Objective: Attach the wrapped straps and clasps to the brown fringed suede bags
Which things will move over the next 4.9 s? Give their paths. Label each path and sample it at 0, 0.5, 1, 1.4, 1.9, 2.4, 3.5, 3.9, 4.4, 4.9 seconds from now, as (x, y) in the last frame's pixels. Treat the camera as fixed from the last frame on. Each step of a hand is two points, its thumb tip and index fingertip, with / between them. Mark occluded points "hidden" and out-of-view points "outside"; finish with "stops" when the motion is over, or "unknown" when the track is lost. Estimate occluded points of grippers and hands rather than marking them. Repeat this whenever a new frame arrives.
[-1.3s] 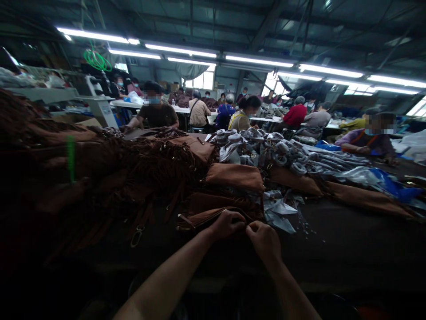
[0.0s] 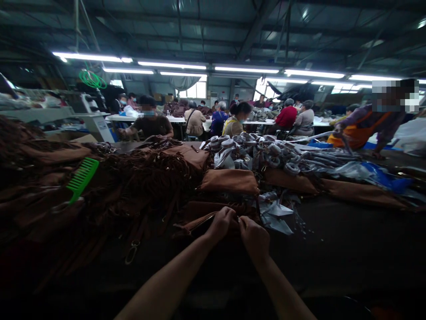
brown fringed suede bag: (210, 219) (214, 217) (219, 222) (217, 226) (212, 227) (210, 228) (209, 230) (208, 232) (208, 234) (214, 234)
brown fringed suede bag: (230, 181) (230, 181) (230, 181) (230, 181) (230, 172) (229, 176) stops
coiled strap in white wrapping: hidden hidden hidden hidden hidden hidden (218, 175) (218, 203) (216, 212) (205, 208)
left hand: (234, 209)/(235, 216) (233, 215)/(233, 216) (236, 215)/(233, 215) (236, 214)/(234, 208) (237, 177)/(240, 182) (231, 211)/(230, 213) (214, 174)/(213, 171) (216, 198)/(207, 201) (222, 211)/(219, 206) (230, 211)/(230, 209)

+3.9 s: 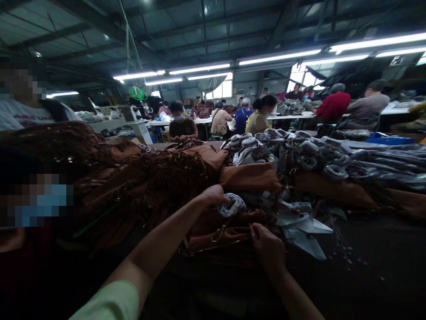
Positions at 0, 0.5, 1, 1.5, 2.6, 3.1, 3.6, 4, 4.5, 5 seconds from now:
brown fringed suede bag: (220, 235) (219, 237) (225, 238) (225, 241) (233, 239) (231, 242) (230, 241) (230, 240) (226, 241) (217, 241)
coiled strap in white wrapping: (232, 205) (228, 215) (217, 210) (220, 211) (223, 212) (222, 213) (222, 213) (222, 212) (227, 222) (233, 216)
left hand: (229, 201)/(221, 202) (234, 215)/(232, 209) (243, 216)/(245, 214) (248, 225)/(246, 224) (258, 215)/(258, 215) (257, 218)/(259, 220) (254, 221)/(259, 221) (259, 226)/(255, 214) (241, 214)/(242, 203) (231, 208)/(234, 202)
right hand: (253, 228)/(251, 227) (252, 228)/(251, 227) (252, 225)/(251, 227) (252, 223)/(249, 226) (266, 210)/(270, 209) (258, 220)/(260, 217) (256, 222)/(257, 219) (257, 224)/(256, 221) (254, 222)/(254, 220) (234, 217)/(233, 206)

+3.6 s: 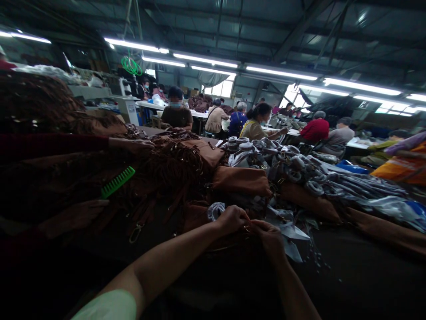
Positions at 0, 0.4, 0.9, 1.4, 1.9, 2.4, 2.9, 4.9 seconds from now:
brown fringed suede bag: (221, 240) (221, 239) (217, 239) (213, 232) (229, 221) (232, 219) (229, 225) hidden
coiled strap in white wrapping: (216, 212) (216, 211) (220, 222) (230, 216) (261, 230) hidden hidden hidden
left hand: (248, 223)/(251, 224) (252, 229)/(248, 217) (236, 215)/(237, 204) (230, 208)/(234, 203) (219, 222)/(219, 220) (216, 229)/(218, 226) (175, 258)/(180, 244) (211, 195)/(211, 189)
right hand: (250, 224)/(250, 221) (250, 226)/(248, 223) (248, 224)/(246, 222) (232, 217)/(230, 207) (254, 244)/(251, 235) (229, 239)/(226, 234) (198, 256)/(202, 258) unknown

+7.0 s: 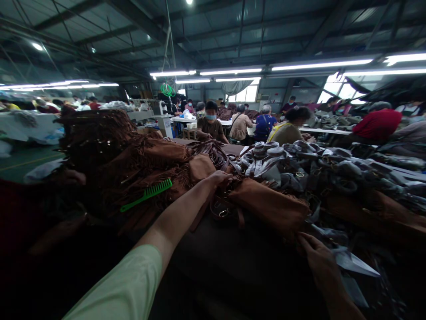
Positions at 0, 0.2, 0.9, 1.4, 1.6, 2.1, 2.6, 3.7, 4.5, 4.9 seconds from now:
brown fringed suede bag: (270, 206) (271, 206) (265, 208) (262, 210) (262, 210) (262, 210) (262, 210) (262, 210) (263, 210) (266, 223)
short brown strap with metal clasp: hidden hidden (255, 242) (292, 292) (298, 284) (301, 288) (305, 285) (306, 275) (322, 274) (325, 274)
left hand: (234, 178)/(230, 181) (228, 184)/(225, 175) (270, 276)/(261, 274) outside outside (303, 276)/(292, 268) (309, 270)/(299, 270) (311, 256)/(297, 264) (263, 229)/(271, 224) (293, 274)/(312, 264)
right hand: (297, 237)/(296, 232) (305, 234)/(307, 229) (294, 235)/(292, 232) (291, 273)/(285, 266) (298, 283)/(292, 271) (302, 292)/(296, 275) (303, 287)/(299, 272) (306, 279)/(302, 262) (320, 275)/(317, 265) (322, 271)/(319, 261)

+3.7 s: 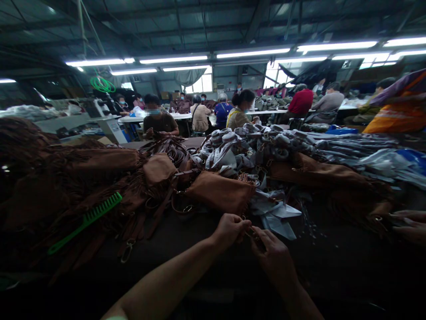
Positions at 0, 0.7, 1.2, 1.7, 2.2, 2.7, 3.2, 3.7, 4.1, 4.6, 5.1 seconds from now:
brown fringed suede bag: (221, 193) (221, 194) (222, 205) (224, 205) (223, 205) (223, 207) (223, 208) (225, 210) stops
short brown strap with metal clasp: (253, 236) (265, 231) (267, 229) (270, 231) (268, 225) (268, 228) (272, 229) (280, 237) (281, 241) (273, 238) (275, 241)
left hand: (253, 220)/(247, 230) (222, 211)/(227, 204) (245, 240)/(257, 226) (251, 225)/(255, 224) (250, 220)/(255, 220) (248, 218)/(254, 218) (257, 230)/(268, 222) (269, 240)/(265, 233) (268, 237)/(265, 238) (267, 236)/(263, 239) (265, 231)/(262, 234)
right hand: (254, 239)/(251, 227) (264, 231)/(262, 224) (264, 228)/(263, 221) (267, 231)/(265, 223) (265, 226)/(262, 220) (263, 228)/(264, 222) (267, 228)/(267, 226) (277, 236)/(278, 231) (278, 238)/(275, 234) (270, 235)/(269, 230) (273, 242)/(275, 233)

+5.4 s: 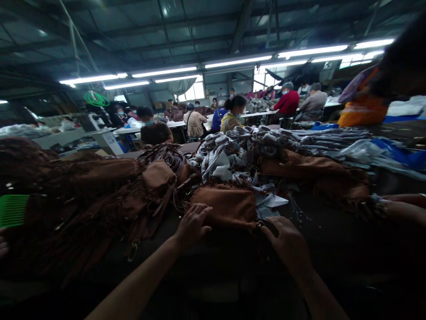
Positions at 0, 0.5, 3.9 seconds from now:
brown fringed suede bag: (224, 206) (220, 206) (196, 220)
left hand: (209, 227)/(214, 208) (179, 217)/(184, 214) (192, 222)/(196, 241)
right hand: (263, 226)/(265, 218) (253, 226)/(254, 220) (226, 225)/(229, 218)

